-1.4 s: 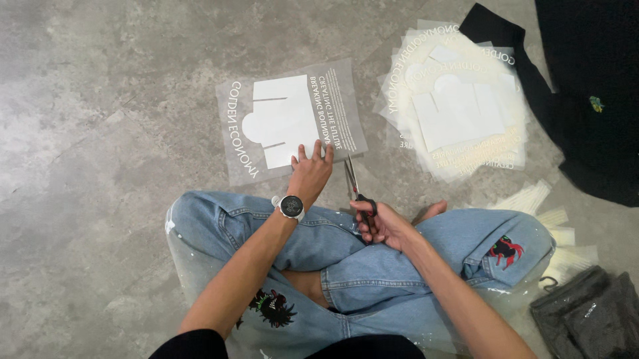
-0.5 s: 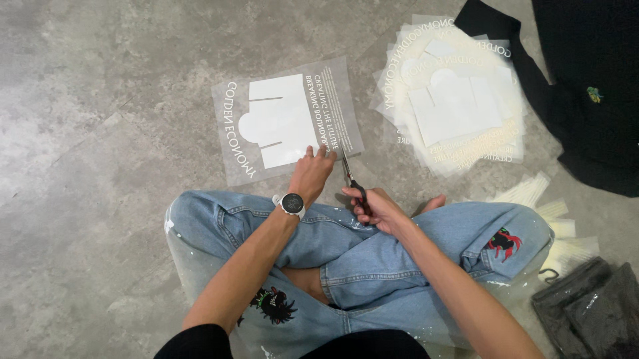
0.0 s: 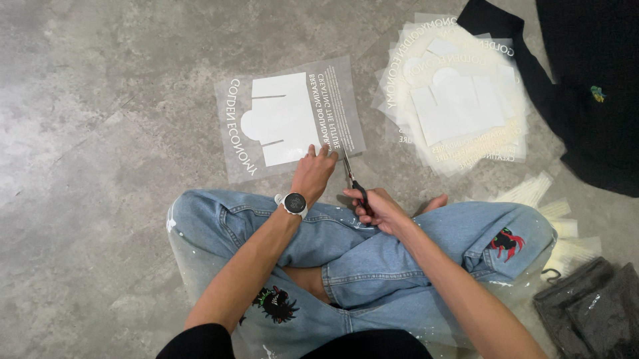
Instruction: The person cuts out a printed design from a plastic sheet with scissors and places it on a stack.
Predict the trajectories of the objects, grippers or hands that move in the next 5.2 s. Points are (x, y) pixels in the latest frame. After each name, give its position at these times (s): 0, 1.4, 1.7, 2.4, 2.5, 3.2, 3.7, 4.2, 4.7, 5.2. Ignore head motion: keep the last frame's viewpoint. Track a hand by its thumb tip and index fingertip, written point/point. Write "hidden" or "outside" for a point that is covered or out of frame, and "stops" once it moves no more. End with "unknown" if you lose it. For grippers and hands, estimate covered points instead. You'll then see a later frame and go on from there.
black-handled scissors: (354, 183) (354, 187) (353, 181) (349, 174) (348, 173) (350, 169) (352, 162) (353, 163) (353, 155) (353, 150)
plastic sheet with white Golden Economy design: (287, 119) (287, 119) (286, 121) (286, 123) (286, 123) (290, 126) (295, 130) (294, 131) (297, 134) (299, 137)
left hand: (330, 165)/(332, 159) (330, 164)/(335, 157) (332, 163)/(336, 157) (335, 166)/(339, 158) (335, 165)/(339, 157) (336, 170)/(340, 161) (341, 175)/(344, 169) (342, 176)/(343, 171) (344, 179)/(348, 169) (345, 179)/(350, 170)
right hand: (343, 190)/(353, 203) (342, 193)/(355, 207) (344, 182)/(353, 201) (339, 174)/(348, 193) (338, 172)/(348, 192) (338, 166)/(347, 185) (339, 156)/(346, 178) (339, 158)/(347, 178) (338, 150)/(349, 169) (335, 142)/(350, 162)

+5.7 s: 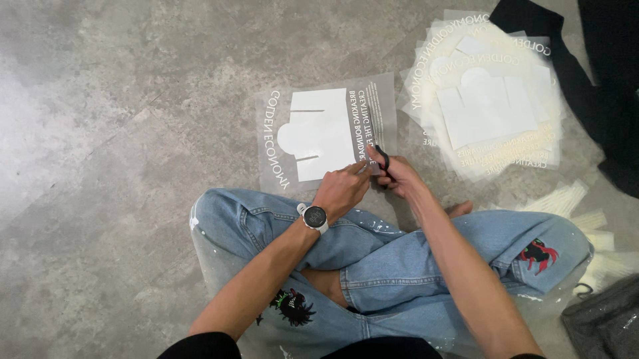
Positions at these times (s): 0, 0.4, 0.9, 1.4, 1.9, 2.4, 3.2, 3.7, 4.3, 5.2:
black-handled scissors: (378, 150) (379, 143) (378, 142) (380, 140) (382, 139) (383, 139) (389, 135) (371, 140) (533, 123) (408, 143)
plastic sheet with white Golden Economy design: (323, 135) (324, 137) (323, 139) (325, 141) (328, 144) (329, 147) (336, 153) (328, 158) (486, 103) (493, 99)
narrow plastic strip with fine print: hidden hidden (401, 116) (401, 116) (401, 116) (401, 116) (401, 116) (401, 116) (401, 116) (388, 105)
left hand: (368, 181)/(374, 171) (368, 181)/(375, 173) (370, 182)/(375, 173) (373, 184)/(375, 176) (374, 185)/(376, 180) (374, 187)/(375, 182) (378, 194)/(377, 194) (378, 195)/(375, 194) (372, 185)/(383, 162) (364, 170)/(355, 157)
right hand: (361, 145)/(376, 165) (360, 135)/(374, 157) (363, 139)/(377, 159) (365, 134)/(378, 157) (367, 133)/(379, 155) (368, 134)/(380, 155) (373, 125)/(381, 150) (362, 152)/(373, 157) (508, 123)/(512, 133) (414, 163)/(418, 157)

